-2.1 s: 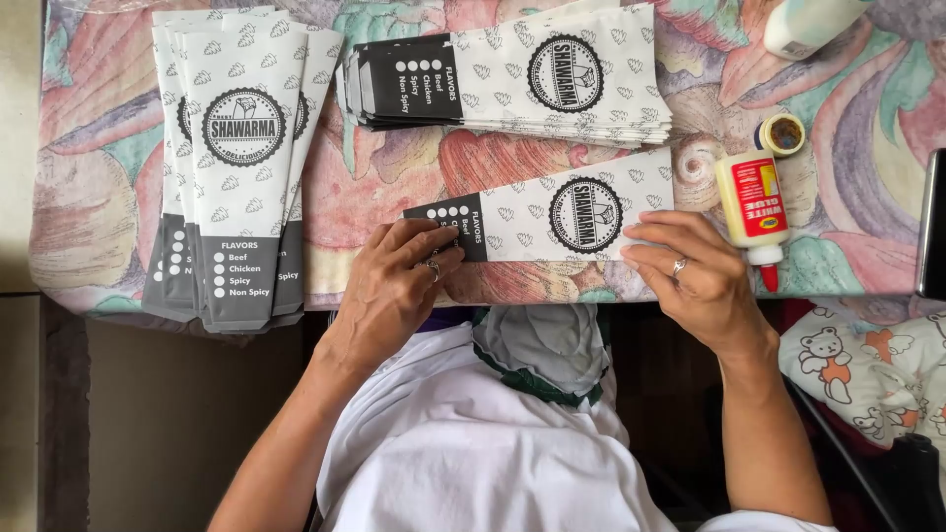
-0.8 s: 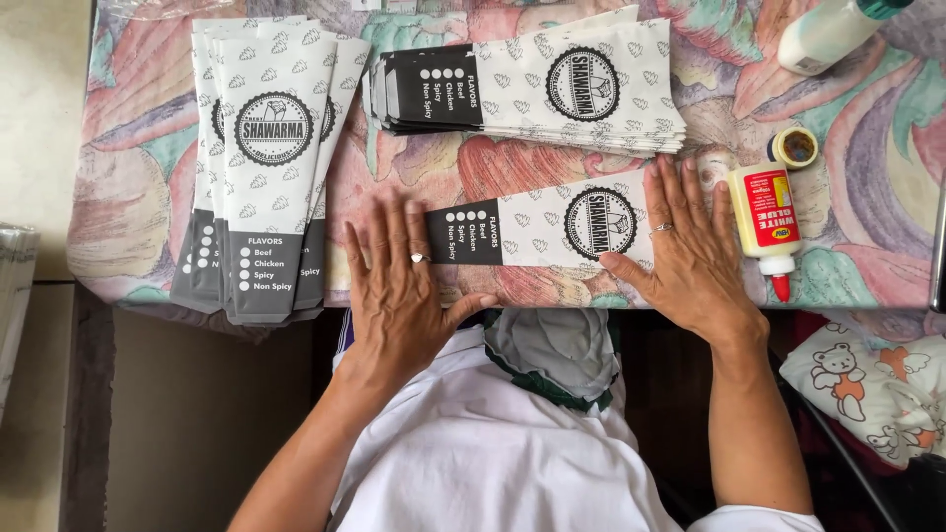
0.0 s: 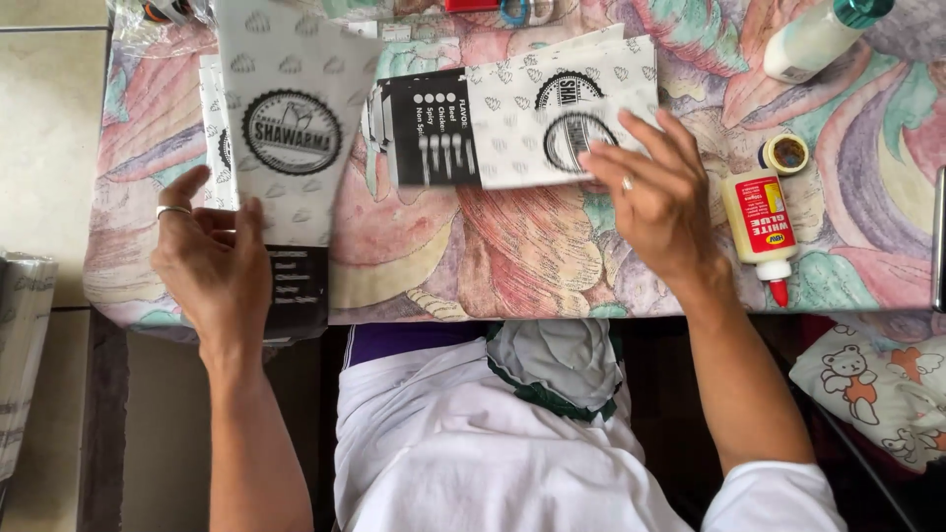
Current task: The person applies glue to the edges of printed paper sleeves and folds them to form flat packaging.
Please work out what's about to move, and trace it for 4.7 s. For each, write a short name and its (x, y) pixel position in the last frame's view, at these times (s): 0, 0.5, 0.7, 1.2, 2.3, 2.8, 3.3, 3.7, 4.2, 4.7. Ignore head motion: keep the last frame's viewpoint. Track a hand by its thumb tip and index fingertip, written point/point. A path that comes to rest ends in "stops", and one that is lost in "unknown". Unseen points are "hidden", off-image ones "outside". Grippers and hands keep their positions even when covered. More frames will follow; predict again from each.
white glue bottle with red nozzle: (761, 222) (758, 215) (769, 227) (804, 263) (649, 262) (498, 262) (775, 228) (762, 229) stops
printed shawarma paper sleeve: (291, 166) (292, 193) stops
printed shawarma paper sleeve: (532, 146) (563, 233) (564, 233) (563, 233) (565, 227) (566, 218) (552, 235) (558, 230) (550, 238) (551, 250)
left hand: (248, 201)/(207, 177) (507, 284)/(505, 251) (507, 277)/(500, 263) (499, 247)/(497, 250) (477, 229)/(477, 234) (477, 218)/(478, 226) (506, 301)/(515, 269) (505, 309)/(518, 272) (495, 308)/(512, 276) (493, 300)/(506, 289)
right hand: (593, 163)/(582, 160) (748, 226)/(811, 189) (750, 237)/(775, 212) (782, 271)/(857, 253) (627, 274)/(676, 258) (480, 283)/(516, 257) (781, 205)/(812, 182) (527, 338)/(547, 247) (670, 289)/(679, 264) (639, 289)/(638, 288)

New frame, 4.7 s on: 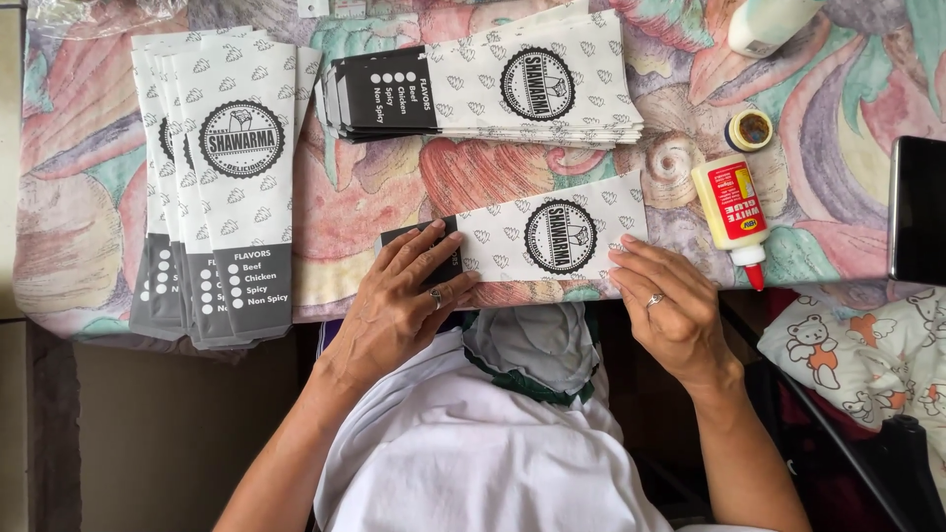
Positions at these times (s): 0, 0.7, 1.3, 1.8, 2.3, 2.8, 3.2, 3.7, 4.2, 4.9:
white glue bottle with red nozzle: (732, 208) (732, 208) (732, 208) (732, 208) (732, 208) (732, 208) (728, 204) (771, 243) (740, 246) (593, 254)
printed shawarma paper sleeve: (520, 238) (517, 240) (519, 242) (516, 241) (309, 166) (217, 186) stops
printed shawarma paper sleeve: (489, 87) (489, 87) (489, 87) (489, 87) (489, 87) (516, 220) (532, 226) (538, 224) (538, 225) (540, 212)
left hand: (463, 292)/(476, 280) (493, 268)/(467, 275) (414, 279)/(402, 216) (502, 309)/(512, 279) (264, 208)/(233, 211) (357, 226)/(362, 208) (479, 284)/(473, 257) (467, 241)/(468, 239) (461, 233)/(446, 238) (451, 217)/(450, 217)
right hand: (610, 274)/(609, 273) (549, 249)/(546, 224) (607, 270)/(615, 204) (626, 263)/(630, 195) (571, 140)/(573, 89) (571, 242)/(555, 233) (709, 226)/(779, 181) (752, 258)/(817, 216) (726, 253)/(773, 237) (573, 268)/(616, 252)

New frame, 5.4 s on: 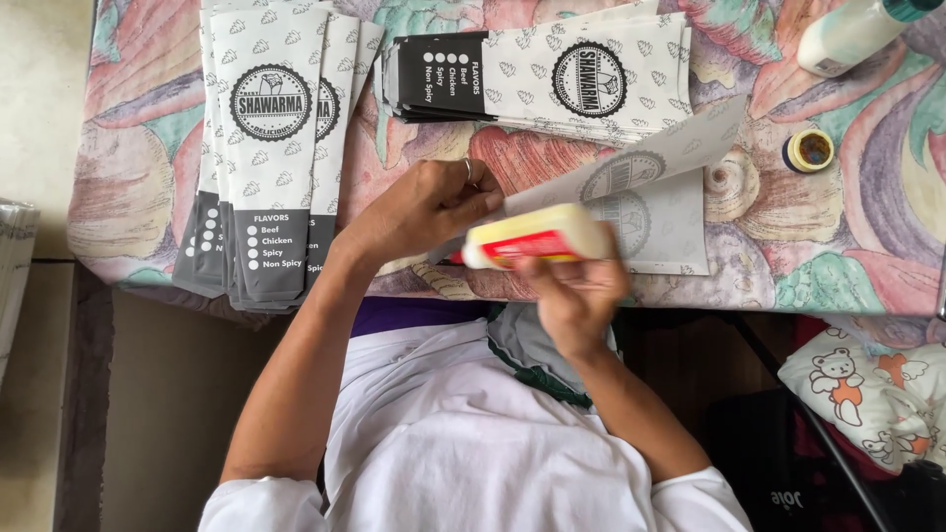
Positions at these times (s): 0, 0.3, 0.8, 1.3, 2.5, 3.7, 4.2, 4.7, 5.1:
white glue bottle with red nozzle: (532, 241) (802, 230) (791, 234) (791, 234) (791, 234) (791, 234) (791, 234) (784, 223) (840, 242)
printed shawarma paper sleeve: (588, 199) (580, 223) (573, 224) (571, 224) (575, 230) (543, 263) (267, 147) stops
printed shawarma paper sleeve: (541, 77) (541, 77) (541, 77) (541, 77) (541, 77) (541, 77) (542, 122) (582, 227) (574, 226)
left hand: (498, 197)/(496, 207) (515, 265)/(521, 248) (516, 282)/(511, 269) (509, 277)/(518, 264) (585, 288)/(570, 204) (506, 306)/(541, 270) (253, 170)/(195, 128) (524, 281)/(527, 253) (514, 271)/(522, 245)
right hand: (517, 261)/(555, 235) (811, 231)/(834, 217) (672, 262)/(666, 261) (658, 260)/(650, 263) (615, 268)/(654, 181) (733, 195)/(710, 171) (604, 148)/(592, 138) (761, 223)/(779, 202) (822, 248)/(872, 249)

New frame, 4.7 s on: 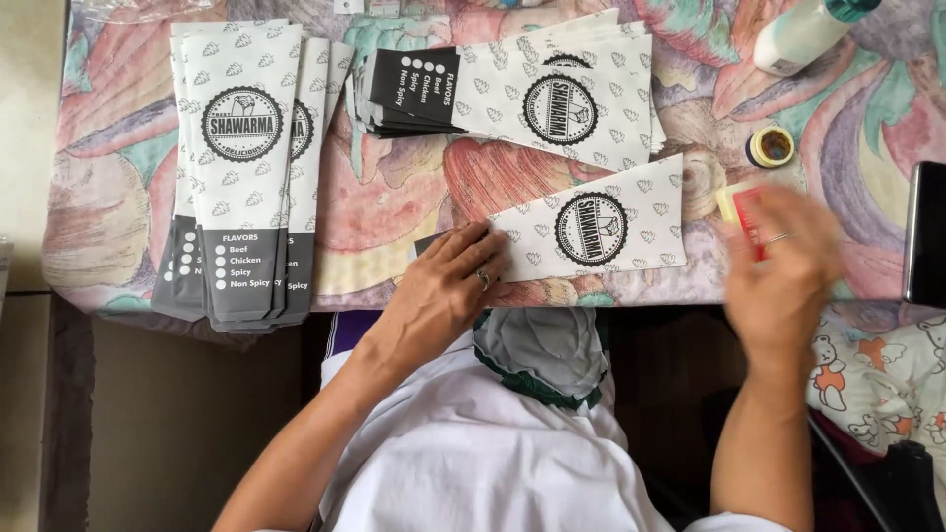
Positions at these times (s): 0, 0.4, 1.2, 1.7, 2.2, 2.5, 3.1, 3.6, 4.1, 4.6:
white glue bottle with red nozzle: (746, 217) (803, 232) (774, 262) (613, 263) (489, 253) (756, 220) (744, 218) stops
printed shawarma paper sleeve: (557, 231) (550, 230) (554, 229) (558, 223) (561, 210) (547, 231) (546, 234) (545, 234) (544, 235) (535, 241)
left hand: (504, 286)/(506, 259) (494, 277)/(500, 252) (482, 231)/(476, 233) (475, 228)/(473, 226) (471, 216)/(469, 216) (489, 270)/(487, 264) (492, 281)/(487, 280) (488, 271)/(484, 275) (489, 276)/(482, 276) (489, 297)/(498, 269)
right hand: (726, 218)/(742, 198) (788, 239)/(833, 237) (757, 269)/(814, 263) (601, 282)/(645, 267) (483, 276)/(515, 245) (777, 226)/(806, 201) (644, 275)/(635, 279) (643, 275)/(637, 280) (639, 273)/(637, 279) (569, 268)/(571, 205)

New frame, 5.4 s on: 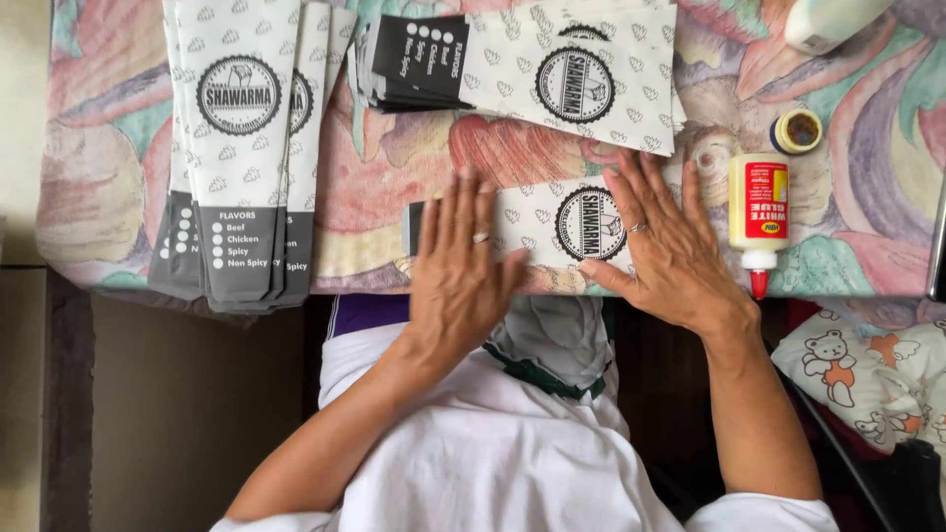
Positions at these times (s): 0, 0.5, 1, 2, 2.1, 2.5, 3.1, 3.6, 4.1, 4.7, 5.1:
white glue bottle with red nozzle: (758, 208) (758, 208) (758, 208) (758, 208) (758, 208) (758, 208) (836, 239) (764, 253) (693, 257) (486, 237) (787, 211)
printed shawarma paper sleeve: (544, 225) (546, 226) (528, 231) (242, 136) (244, 148) stops
printed shawarma paper sleeve: (523, 72) (523, 72) (523, 72) (522, 89) (525, 142) (549, 226) (561, 214) (558, 213) (558, 209) (560, 193) (555, 214)
left hand: (526, 250)/(487, 183) (527, 274)/(523, 214) (530, 314)/(508, 223) (183, 152)/(130, 128) (199, 150)/(148, 134) (512, 268)/(517, 232) (504, 212)/(496, 218) (500, 207)/(485, 208) (497, 196)/(478, 207) (495, 188)/(489, 196) (505, 248)/(481, 254)
right hand: (584, 265)/(613, 165) (584, 268)/(614, 172) (550, 312)/(602, 191) (578, 146)/(572, 127) (601, 183)/(582, 172) (661, 261)/(677, 218) (831, 244)/(870, 227) (750, 261)/(809, 251) (683, 261)/(725, 254) (488, 261)/(526, 228) (807, 195)/(842, 191)

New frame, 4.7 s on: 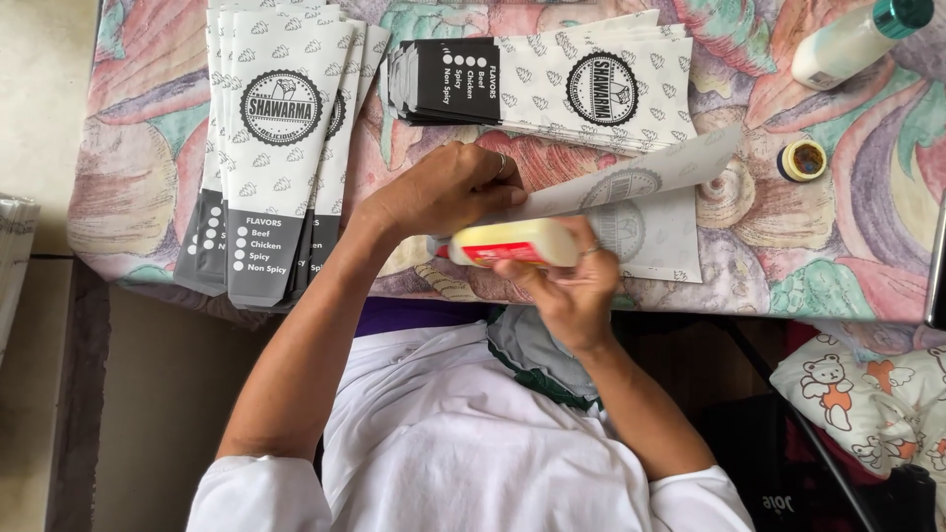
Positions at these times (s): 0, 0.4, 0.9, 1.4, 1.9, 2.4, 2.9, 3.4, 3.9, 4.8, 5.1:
white glue bottle with red nozzle: (511, 245) (799, 236) (782, 234) stops
printed shawarma paper sleeve: (584, 207) (580, 226) (579, 225) (576, 224) (580, 226) (573, 227) (580, 226) stops
left hand: (521, 199)/(513, 206) (528, 257)/(504, 262) (530, 273)/(525, 266) (521, 267)/(526, 262) (515, 285)/(504, 286) (521, 280)/(528, 257) (521, 266)/(527, 260) (538, 289)/(549, 264) (583, 254)/(567, 249) (557, 299)/(560, 238) (561, 311)/(561, 240)
right hand: (511, 269)/(549, 239) (819, 222)/(852, 219) (657, 269)/(649, 268) (658, 270)/(650, 270) (621, 252)/(624, 238) (610, 275)/(637, 179) (657, 274)/(652, 276) (651, 254)/(649, 250) (618, 277)/(631, 192) (619, 287)/(635, 185) (653, 237)/(711, 171)

